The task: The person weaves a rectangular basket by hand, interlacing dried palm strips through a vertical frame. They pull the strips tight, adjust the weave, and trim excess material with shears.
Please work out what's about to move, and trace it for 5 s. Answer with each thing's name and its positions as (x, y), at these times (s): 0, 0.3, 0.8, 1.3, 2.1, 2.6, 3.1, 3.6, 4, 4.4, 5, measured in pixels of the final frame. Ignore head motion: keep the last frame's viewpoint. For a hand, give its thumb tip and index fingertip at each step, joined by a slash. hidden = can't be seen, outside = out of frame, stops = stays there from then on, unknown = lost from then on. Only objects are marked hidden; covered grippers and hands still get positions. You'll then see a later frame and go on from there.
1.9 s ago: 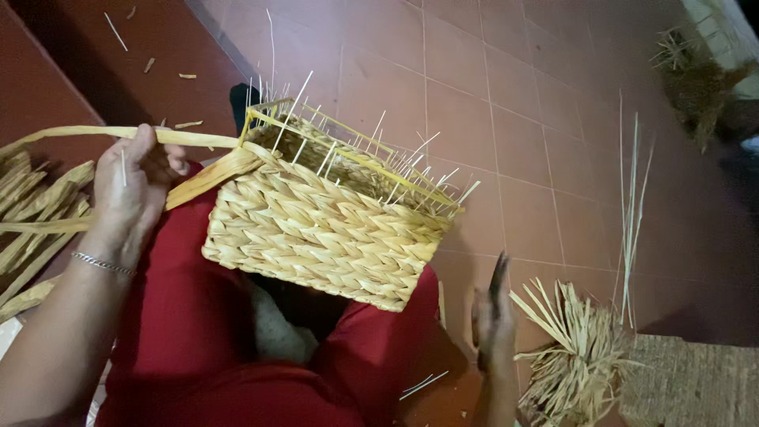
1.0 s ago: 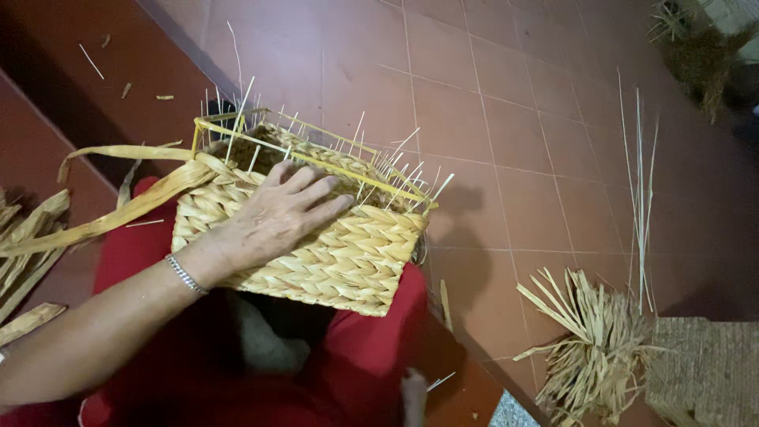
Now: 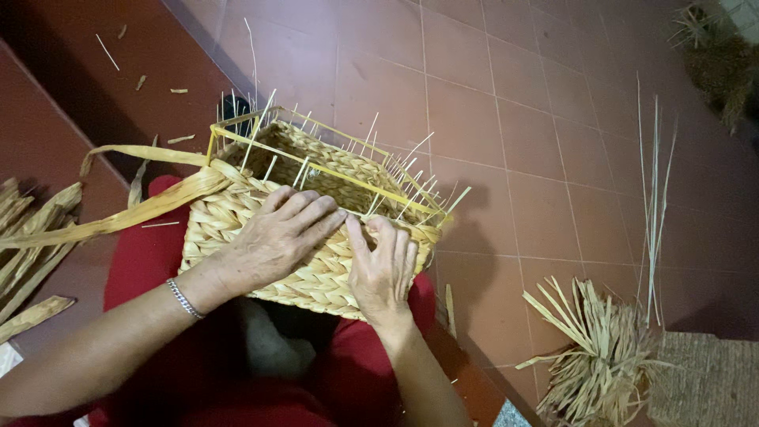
woven rectangular basket: (311, 225) (314, 232) (303, 218) (303, 214) (279, 210) (269, 204) (271, 200) (284, 188) (323, 191) (363, 215) (309, 206)
long dried palm strip: (107, 225) (107, 225) (107, 225) (107, 225) (107, 225) (77, 235) (59, 119) (186, 84) (294, 118) (321, 171) (269, 164)
left hand: (314, 247)/(339, 213) (264, 240)/(276, 204) (279, 221)/(304, 184) (273, 221)/(284, 181) (171, 149)/(171, 149) (151, 186)/(133, 171) (154, 132)/(153, 117) (89, 139)/(90, 130) (236, 174)/(229, 166) (284, 147)/(278, 164) (216, 179)/(187, 156)
right hand: (361, 245)/(352, 215) (359, 246)/(347, 218) (312, 222)/(303, 195) (311, 219)/(297, 195) (231, 180)/(220, 156) (204, 150)/(202, 141) (190, 131)/(195, 128) (243, 108)/(255, 108) (405, 142)/(418, 142) (478, 227)/(488, 211) (453, 240)/(454, 220)

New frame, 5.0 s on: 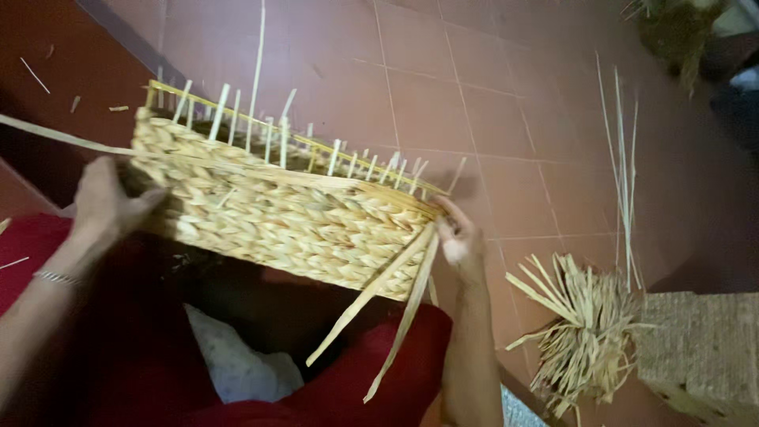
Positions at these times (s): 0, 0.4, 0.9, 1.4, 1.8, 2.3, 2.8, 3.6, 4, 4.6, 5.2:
woven rectangular basket: (282, 204) (244, 230) (233, 222) (217, 226) (217, 227) (224, 226) (224, 224) (232, 227) (229, 224) (234, 226) (238, 224)
long dried palm strip: (237, 168) (214, 206) (234, 188) (228, 170) (233, 168) (207, 193) (206, 218) (200, 217) (196, 233) (191, 250) (190, 251)
left hand: (176, 187)/(139, 166) (132, 216)/(88, 201) (311, 258)/(327, 251) (358, 241)/(355, 241) (363, 240)/(362, 238) (326, 240)/(328, 219) (337, 271)/(369, 258) (353, 225)/(353, 221) (365, 229)/(359, 231) (346, 244)/(359, 230) (326, 243)/(314, 240)
right hand: (437, 221)/(436, 201) (403, 245)/(399, 231) (397, 233)/(396, 225) (389, 242)/(388, 234) (389, 242)/(388, 235) (379, 244)/(377, 236) (375, 231)/(388, 220) (381, 246)/(376, 231) (387, 240)/(391, 240) (379, 242)/(369, 237) (380, 226)/(381, 228)

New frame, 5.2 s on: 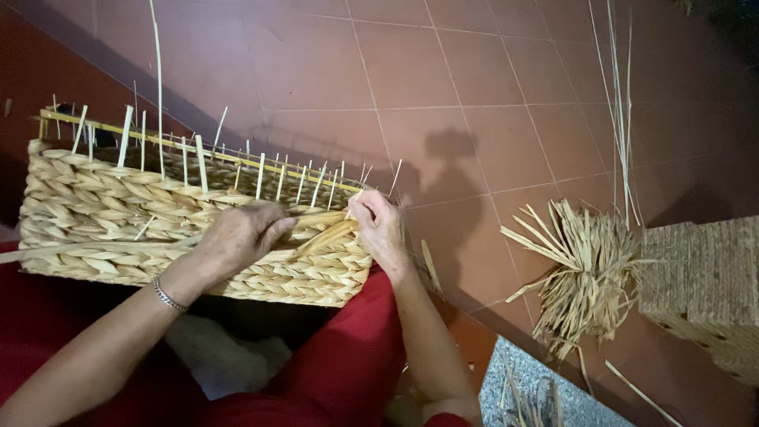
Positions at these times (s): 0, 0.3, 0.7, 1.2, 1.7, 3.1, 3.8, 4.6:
woven rectangular basket: (196, 219) (198, 219) (200, 219) (203, 216) (207, 213) (210, 215) (207, 215) (215, 214)
long dried palm strip: (166, 249) (157, 250) (173, 248) (177, 204) (228, 100) (148, 239) (178, 205) (175, 213)
left hand: (294, 227)/(282, 225) (283, 203)/(272, 210) (297, 247)/(298, 227) (314, 228)/(317, 208) (321, 228)/(324, 197) (273, 225)/(275, 220) (305, 247)/(317, 226) (308, 191)/(305, 185)
right hand: (352, 202)/(353, 203) (354, 199)/(359, 200) (345, 200)/(339, 192) (348, 210)/(344, 204) (351, 214)/(346, 202) (349, 194)/(346, 198) (338, 192)/(331, 189) (341, 200)/(344, 191)

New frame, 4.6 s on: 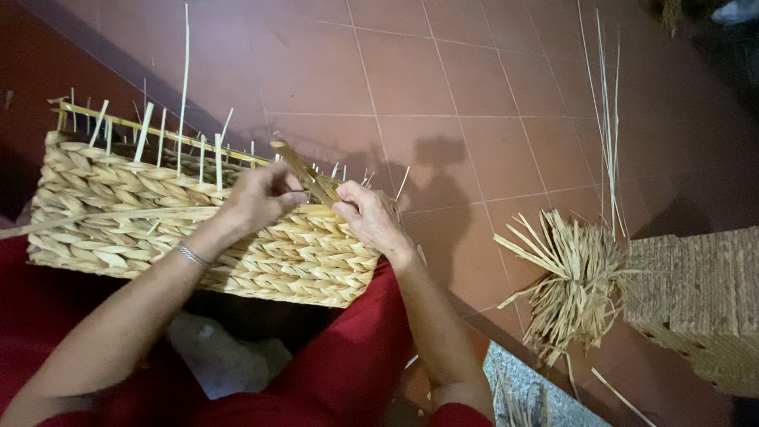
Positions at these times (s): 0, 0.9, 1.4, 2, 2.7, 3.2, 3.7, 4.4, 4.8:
woven rectangular basket: (208, 216) (212, 217) (212, 215) (213, 214) (223, 218) (210, 218) (198, 220) (187, 209) (165, 203)
long dried palm strip: (166, 213) (153, 232) (145, 232) (135, 239) (150, 149) (289, 103) (197, 106) (208, 116) (19, 229)
left hand: (304, 195)/(301, 189) (296, 208)/(302, 178) (273, 197)/(265, 192) (255, 198)/(247, 190) (287, 215)/(285, 188) (311, 195)/(308, 192) (303, 218)/(301, 230) (244, 194)/(251, 190) (167, 194)/(180, 173)
right hand: (337, 205)/(341, 196) (334, 204)/(329, 202) (331, 206)/(328, 197) (329, 189)/(339, 182) (325, 208)/(322, 197) (328, 201)/(326, 191) (315, 195)/(308, 189) (309, 184)/(306, 183) (287, 173)/(295, 165)

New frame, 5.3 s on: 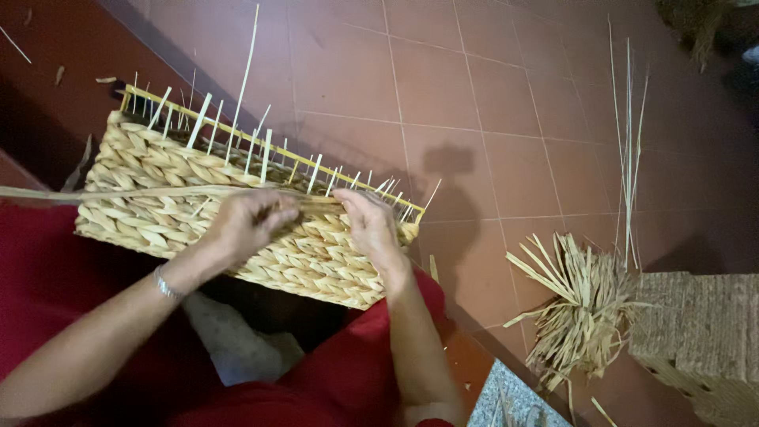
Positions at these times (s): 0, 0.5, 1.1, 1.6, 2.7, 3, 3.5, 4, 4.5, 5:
woven rectangular basket: (243, 208) (221, 197) (181, 179) (137, 169) (215, 169) (217, 170) (190, 180) (172, 175) stops
long dried palm strip: (166, 192) (123, 189) (52, 216) outside (129, 186) (128, 188) (143, 198) (3, 203) (25, 205) (26, 169)
dried palm strip with thin tip: hidden hidden hidden hidden hidden outside outside (78, 95) (80, 89) (87, 102)
left hand: (299, 209)/(303, 203) (305, 186)/(300, 185) (259, 177)/(270, 163) (182, 144)/(178, 151) outside outside outside (268, 163)/(268, 150) (271, 170)/(276, 161) (214, 200)/(213, 174)
right hand: (344, 200)/(337, 190) (330, 192)/(331, 184) (292, 169)/(288, 163) (266, 145)/(267, 145) (293, 144)/(298, 132) (297, 144)/(302, 134) (287, 158)/(290, 147) (288, 181)/(289, 177) (295, 161)/(296, 158) (285, 147)/(274, 141)

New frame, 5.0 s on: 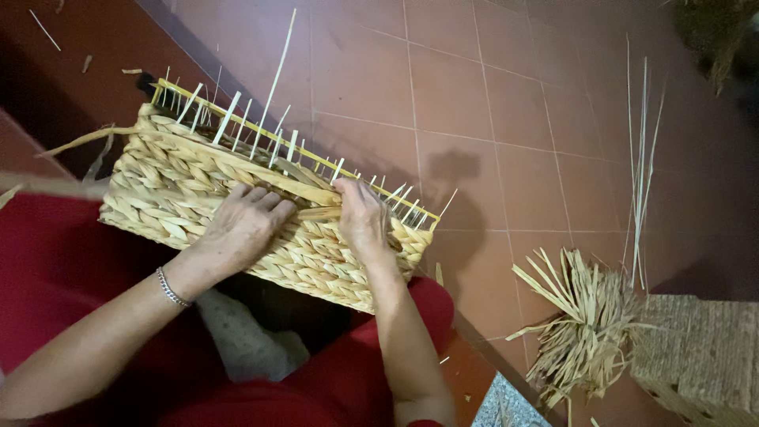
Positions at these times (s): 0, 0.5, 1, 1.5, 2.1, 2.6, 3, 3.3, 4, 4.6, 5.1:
long dried palm strip: (166, 199) (267, 104) (273, 79) (282, 70) (137, 183) (185, 128) (174, 130) (183, 132) (169, 138) stops
dried palm strip with thin tip: (208, 149) (195, 147) (191, 185) (166, 187) (143, 175) (155, 181) (164, 178) (172, 170) (236, 53) (302, 74) (348, 64)
left hand: (289, 225)/(291, 206) (320, 211)/(326, 188) (324, 184)/(320, 192) (294, 174)/(319, 153) (273, 192)/(271, 189) (287, 215)/(287, 179) (299, 204)/(298, 182) (269, 209)/(275, 182) (308, 193)/(307, 181) (309, 174)/(314, 171) (294, 178)/(324, 167)
right hand: (344, 186)/(337, 181) (344, 195)/(344, 187) (347, 191)/(346, 183) (333, 191)/(332, 190) (336, 179)/(338, 180) (324, 177)/(320, 169) (313, 211)/(311, 181) (313, 213)/(313, 182) (326, 183)/(327, 173) (327, 182)/(328, 171) (306, 181)/(318, 181)

